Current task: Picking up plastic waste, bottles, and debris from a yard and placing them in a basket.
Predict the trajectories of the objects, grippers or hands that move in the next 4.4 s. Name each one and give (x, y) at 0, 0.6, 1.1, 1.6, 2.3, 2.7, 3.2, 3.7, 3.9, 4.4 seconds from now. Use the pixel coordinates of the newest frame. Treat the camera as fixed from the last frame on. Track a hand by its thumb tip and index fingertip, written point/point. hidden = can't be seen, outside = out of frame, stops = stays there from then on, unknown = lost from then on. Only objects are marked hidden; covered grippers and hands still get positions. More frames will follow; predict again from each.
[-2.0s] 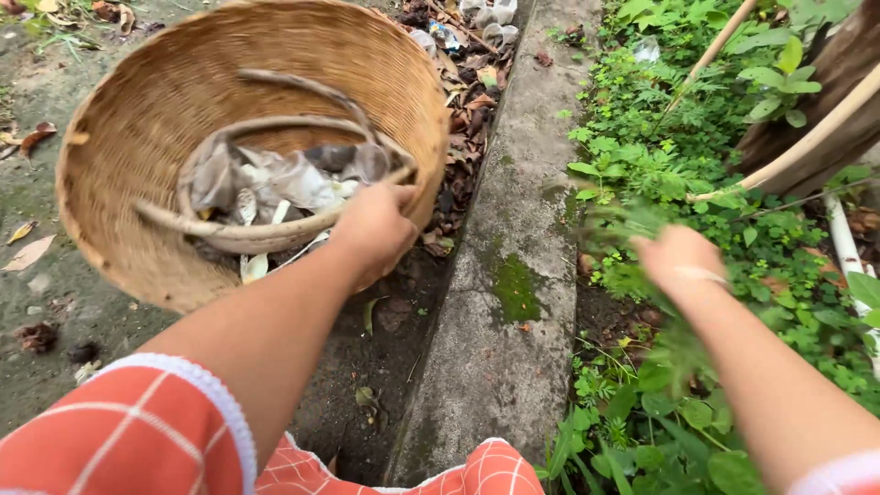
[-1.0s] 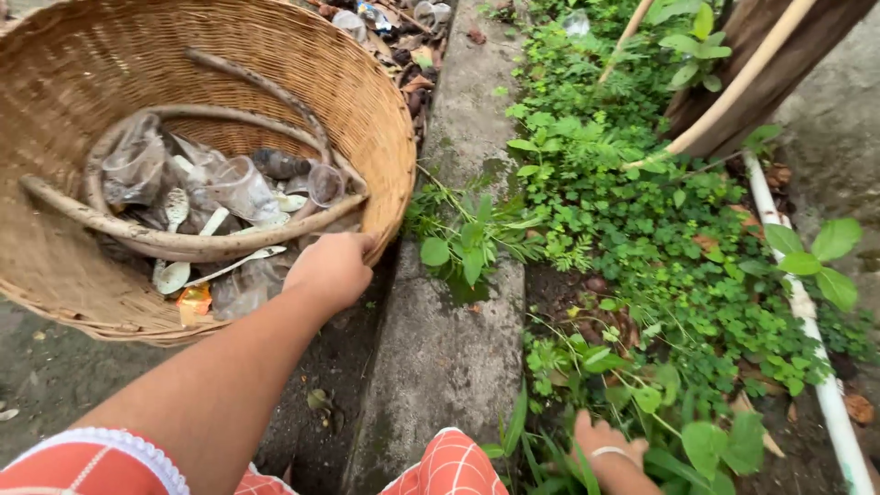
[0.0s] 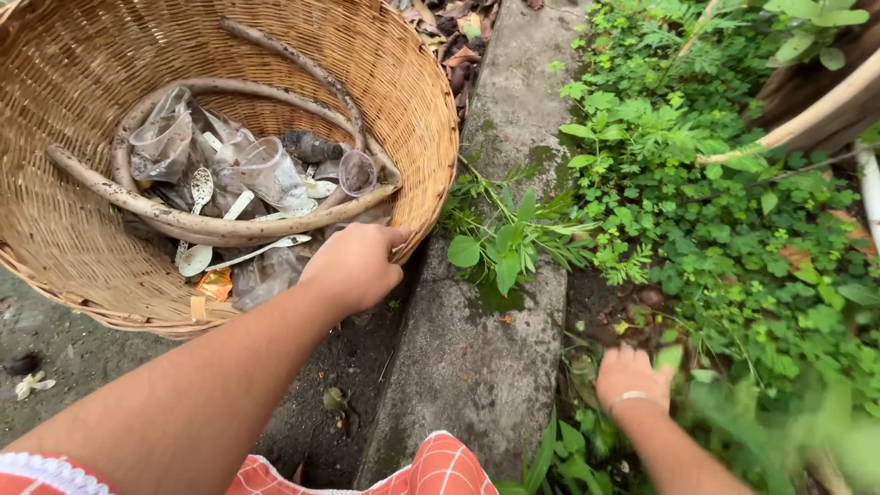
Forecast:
round wicker basket: (220, 162) (230, 154) (213, 137) (220, 140) (190, 138) (235, 156) (239, 126) (240, 138) (220, 130) (134, 80)
long broad-leaved weed: (729, 412) (598, 396) (671, 360) (639, 337) (590, 426) (524, 431) (524, 431) (524, 431) hidden hidden
left hand: (388, 271)/(410, 236) (386, 270)/(410, 241) (384, 268)/(406, 244) (384, 267)/(388, 251) (344, 211)/(332, 201) (312, 268)/(297, 246) (134, 197)/(36, 184) (183, 252)/(193, 260) (175, 257)/(199, 261) (123, 177)/(113, 186)
right hand: (606, 371)/(614, 360) (616, 386)/(620, 385) (670, 330)/(685, 348) (609, 204)/(625, 213) (663, 275)/(653, 255) (642, 299)/(641, 290) (410, 164)/(439, 190) (377, 175)/(386, 203) (376, 177)/(384, 192) (438, 213)/(439, 222)

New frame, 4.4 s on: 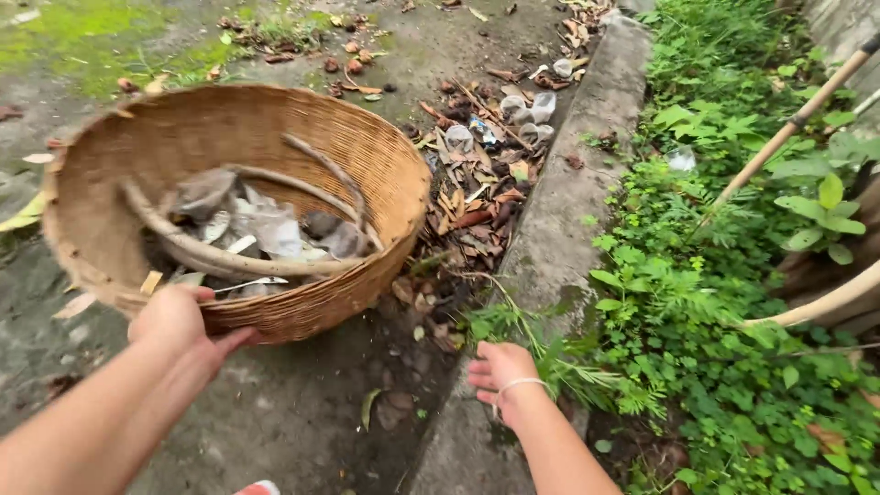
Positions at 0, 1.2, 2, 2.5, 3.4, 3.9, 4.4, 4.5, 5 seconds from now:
round wicker basket: (236, 210) (168, 111) (233, 82) (248, 98) (259, 27) (318, 15) (347, 9) (343, 9) (339, 35)
left hand: (205, 296)/(190, 299) (147, 233)/(128, 239) (214, 159)/(191, 175) (228, 170)/(237, 190) (250, 98)/(225, 114) (299, 76)/(273, 88) (322, 72)/(297, 83) (324, 70)/(298, 79) (316, 88)/(291, 93)
right hand: (478, 345)/(476, 352) (467, 375)/(477, 377) (562, 323)/(570, 330) (571, 286)/(574, 288) (544, 220)/(543, 227) (492, 194)/(494, 205) (465, 207)/(476, 230) (452, 213)/(469, 238) (448, 205)/(459, 220)

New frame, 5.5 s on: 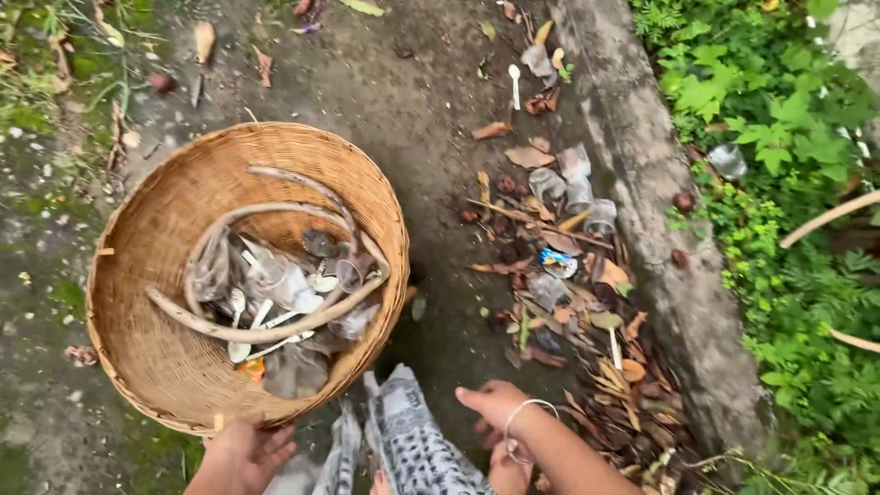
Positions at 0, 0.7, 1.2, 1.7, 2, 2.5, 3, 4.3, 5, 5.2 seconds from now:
round wicker basket: (247, 278) (220, 275) stops
left hand: (261, 415)/(268, 408) (414, 375)/(425, 366) (436, 356)/(418, 334) (418, 302)/(408, 312) (437, 327)/(427, 313) (433, 343)/(425, 345) (426, 329)/(412, 325) (329, 279)/(343, 289) (363, 133)/(379, 124) (381, 208)/(390, 182)
right hand: (461, 393)/(481, 405) (436, 375)/(439, 374) (450, 350)/(441, 336) (470, 296)/(461, 308) (447, 319)/(478, 303) (435, 337)/(440, 336) (443, 329)/(451, 301) (471, 243)/(462, 220) (413, 175)/(423, 172) (484, 186)/(450, 216)

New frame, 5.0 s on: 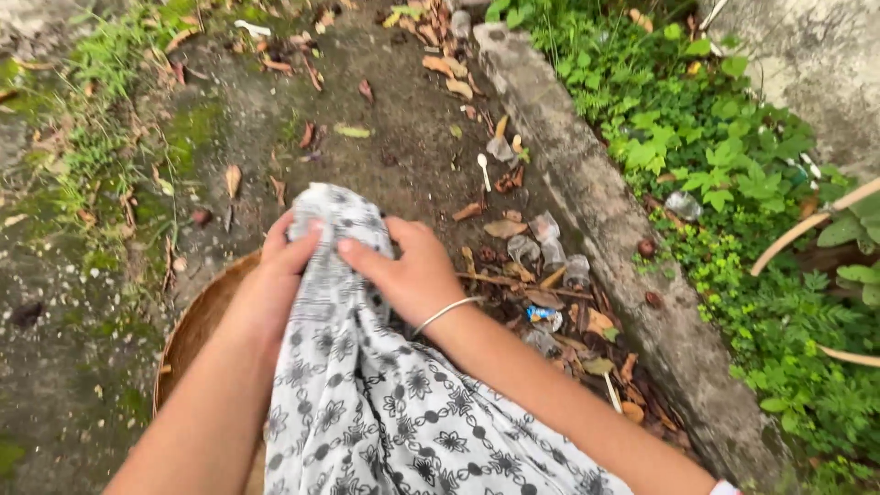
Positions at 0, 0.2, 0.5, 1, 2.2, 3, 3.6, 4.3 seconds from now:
dirty clear plastic cup: (540, 344) (540, 344) (540, 344) (540, 344) (540, 344) (540, 344) (510, 326) (508, 323)
left hand: (312, 228)/(328, 218) (339, 275)/(347, 254) (386, 321)/(397, 324) (454, 365)/(439, 363) (449, 351)/(440, 345) (446, 360)/(438, 355) (445, 362)/(438, 357) (442, 346)/(439, 345)
right hand: (347, 251)/(364, 245) (412, 248)/(395, 273) (538, 330)/(536, 341) (556, 353)/(557, 359) (538, 309)/(541, 309) (515, 348)/(523, 337) (511, 338)/(522, 329) (515, 330)/(519, 328)

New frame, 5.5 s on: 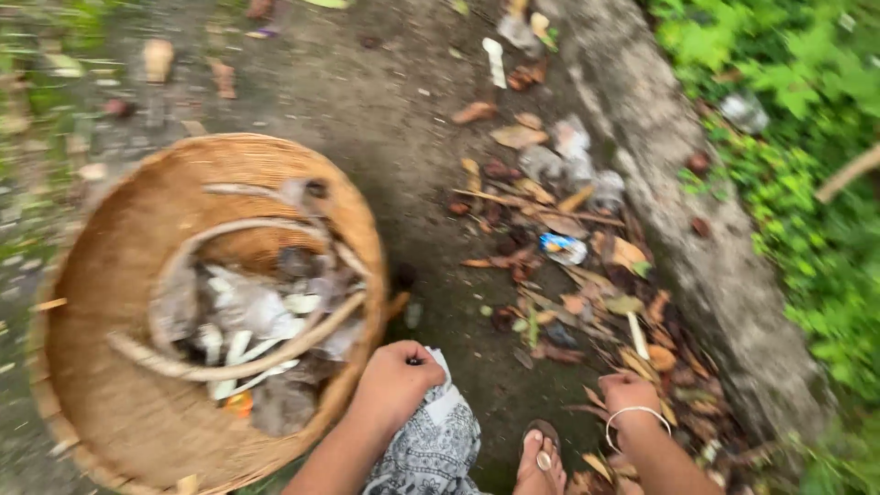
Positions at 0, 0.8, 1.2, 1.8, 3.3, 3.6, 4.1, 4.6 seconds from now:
white plastic spoon: (638, 336) (638, 336) (635, 324) (626, 317) (833, 386) (761, 361) (707, 283) (410, 287)
white plastic spoon: hidden hidden hidden hidden (772, 372) (701, 349) (661, 285) (449, 354)
left hand: (438, 377)/(432, 376) (555, 345)/(547, 346) (565, 345)/(558, 345) (581, 351)/(573, 349) (600, 362)/(591, 359) (582, 366)/(574, 365) (476, 411)/(470, 409) (370, 475)/(364, 472)
right hand: (601, 380)/(599, 379) (655, 377)/(660, 383) (635, 329)/(645, 325) (627, 341)/(633, 341) (789, 394)/(797, 396) (722, 375)/(726, 372) (660, 307)/(673, 311) (394, 326)/(401, 308)

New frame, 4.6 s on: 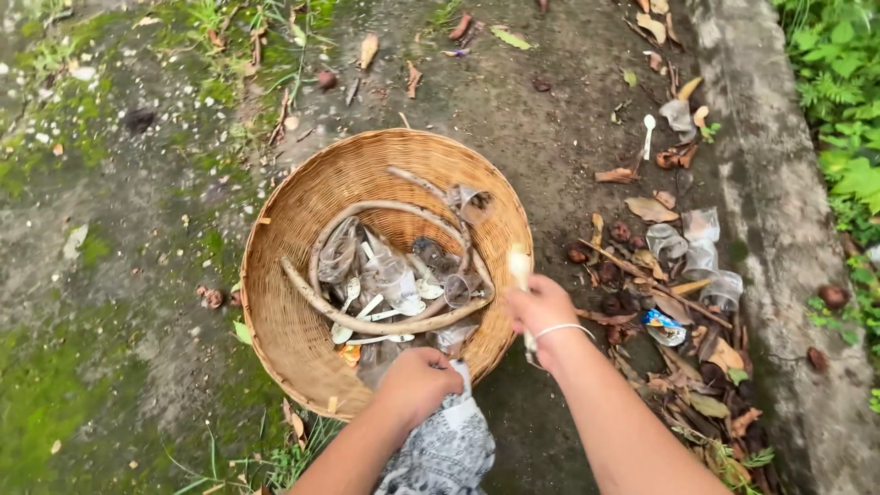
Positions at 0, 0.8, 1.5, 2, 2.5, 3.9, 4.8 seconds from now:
white plastic spoon: (520, 272) (429, 222) stops
white plastic spoon: (529, 341) (432, 239) stops
clear plastic cup: (720, 290) (720, 290) (720, 290) (720, 290) (740, 228) (435, 186) (435, 186)
clear plastic cup: (701, 260) (701, 260) (701, 260) (701, 260) (705, 243) (411, 194) (411, 194)
left hand: (459, 389)/(452, 387) (505, 317)/(499, 318) (606, 261)/(598, 261) (613, 255)/(606, 256) (611, 254)/(603, 256) (593, 251)/(587, 254) (603, 237)/(595, 237)
right hand: (507, 292)/(513, 282) (657, 375)/(658, 381) (716, 302)/(707, 309) (717, 278)/(711, 285) (711, 257)/(716, 245) (585, 175)/(584, 169) (676, 228)/(679, 227)

